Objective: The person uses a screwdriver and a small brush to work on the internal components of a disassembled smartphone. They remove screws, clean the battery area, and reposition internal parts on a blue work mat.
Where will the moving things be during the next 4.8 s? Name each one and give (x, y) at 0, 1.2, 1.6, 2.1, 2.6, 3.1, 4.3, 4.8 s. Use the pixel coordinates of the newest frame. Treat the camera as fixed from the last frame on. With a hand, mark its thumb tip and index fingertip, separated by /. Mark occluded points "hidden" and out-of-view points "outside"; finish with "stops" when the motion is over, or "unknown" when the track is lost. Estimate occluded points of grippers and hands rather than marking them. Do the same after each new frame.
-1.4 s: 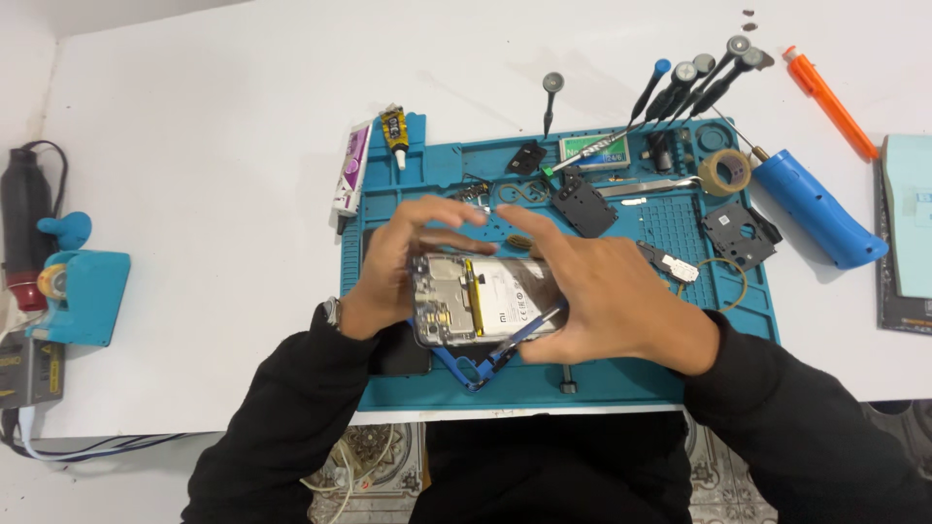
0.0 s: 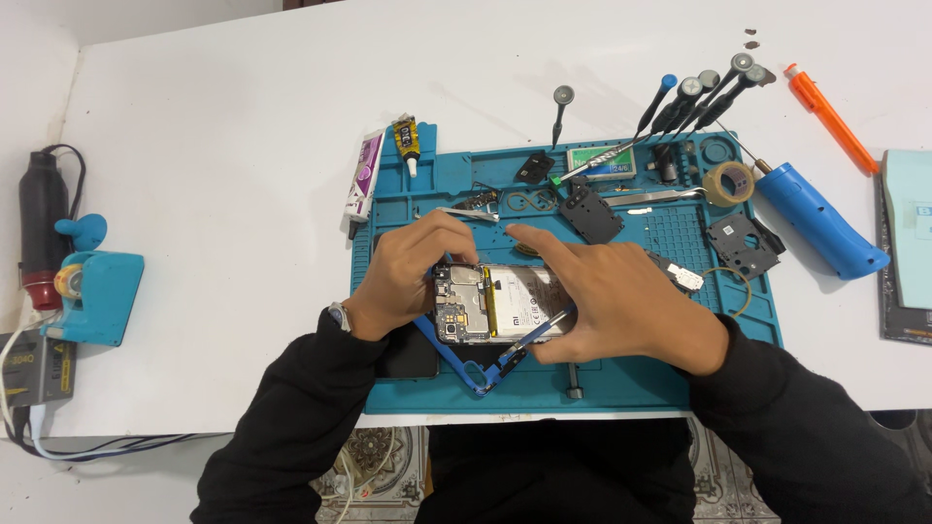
right hand: (541, 354)/(513, 226) (544, 353)/(512, 228) (536, 361)/(498, 253) (542, 362)/(496, 259) (538, 362)/(500, 245) (536, 361)/(502, 256) (540, 357)/(501, 260) (542, 359)/(494, 257)

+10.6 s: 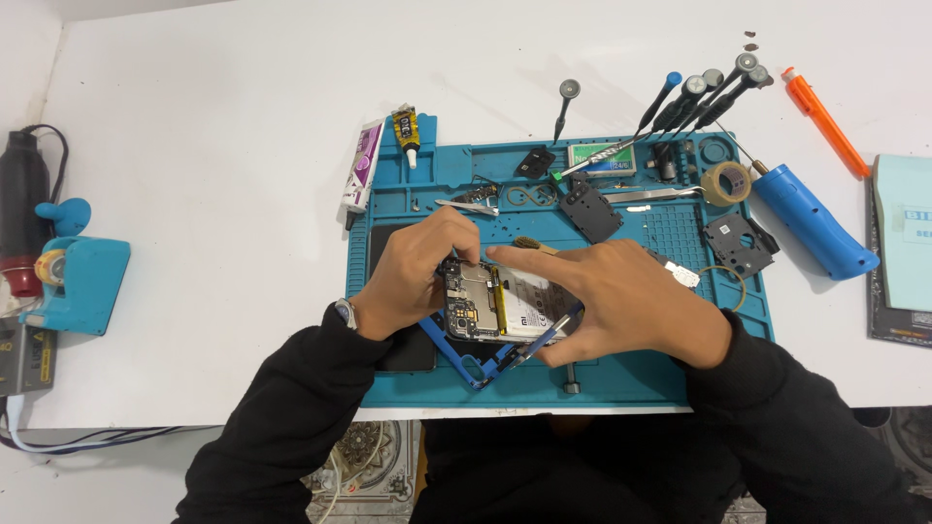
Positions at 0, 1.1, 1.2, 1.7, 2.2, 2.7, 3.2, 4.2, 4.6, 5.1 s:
left hand: (485, 279)/(471, 256) (481, 275)/(485, 263) (485, 276)/(489, 264) (490, 284)/(495, 266) (488, 285)/(481, 262) stops
right hand: (540, 357)/(500, 253) (543, 359)/(501, 261) (546, 359)/(502, 266) (553, 357)/(508, 271) (550, 359)/(504, 265) (548, 357)/(502, 261) (545, 359)/(504, 256) (544, 360)/(505, 250) (547, 355)/(507, 239) (546, 362)/(512, 228)

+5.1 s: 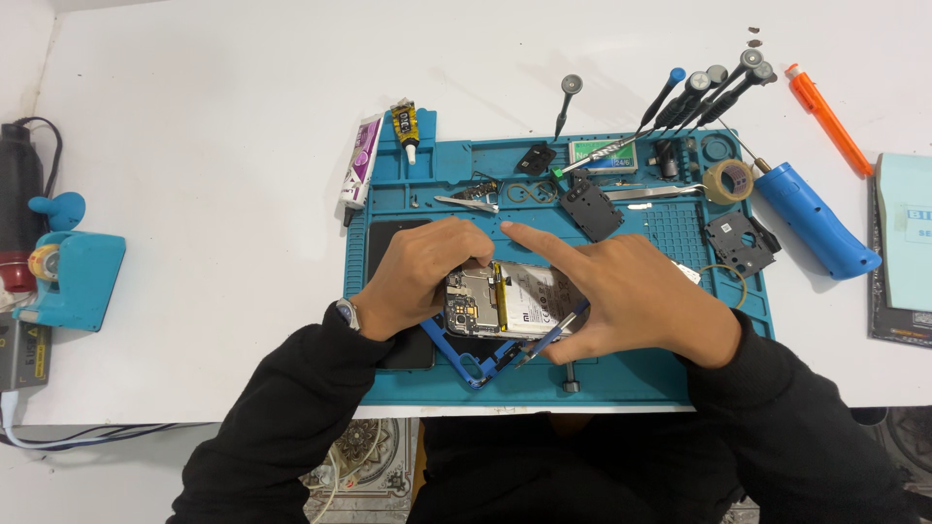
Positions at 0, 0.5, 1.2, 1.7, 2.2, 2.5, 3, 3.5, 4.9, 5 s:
right hand: (545, 360)/(512, 225) (545, 363)/(518, 227) (550, 358)/(507, 256) (543, 363)/(526, 246) stops

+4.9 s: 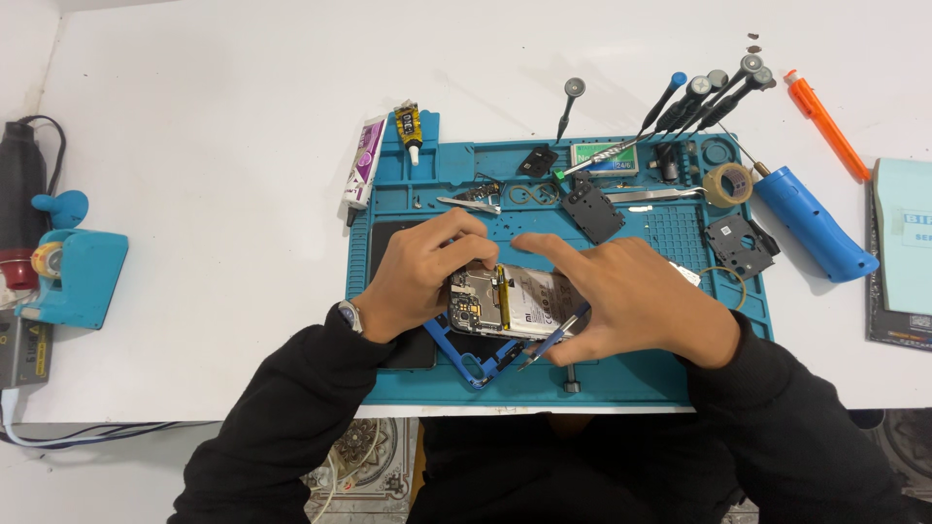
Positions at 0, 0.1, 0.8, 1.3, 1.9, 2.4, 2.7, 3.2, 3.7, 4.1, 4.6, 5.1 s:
right hand: (544, 361)/(523, 242) (545, 358)/(524, 244) (549, 359)/(503, 255) (548, 361)/(509, 261) (545, 357)/(527, 241) (538, 346)/(532, 234) (543, 350)/(530, 240) stops

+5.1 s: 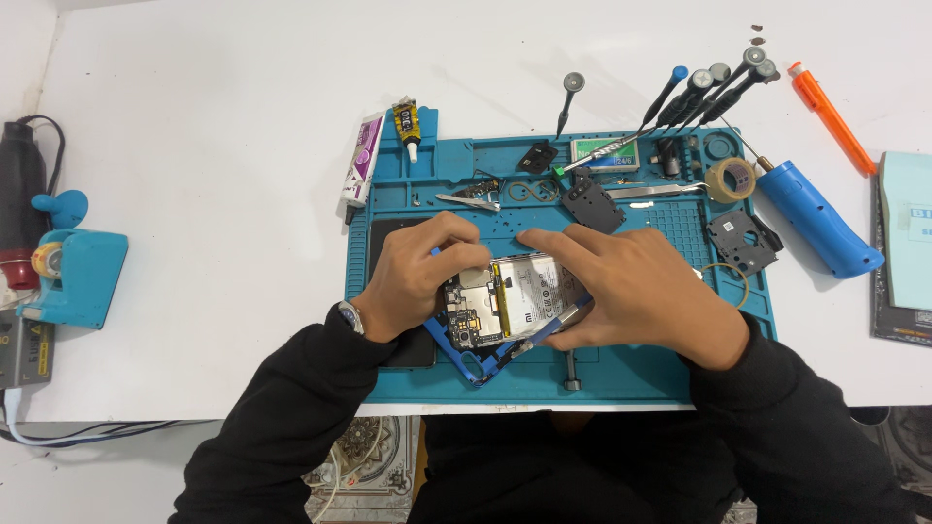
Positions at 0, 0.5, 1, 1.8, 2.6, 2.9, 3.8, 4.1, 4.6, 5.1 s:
right hand: (551, 350)/(527, 237) (551, 350)/(527, 237) (551, 348)/(522, 242) (549, 350)/(517, 253) (550, 354)/(524, 240) (549, 358)/(521, 241) (551, 360)/(523, 235) stops

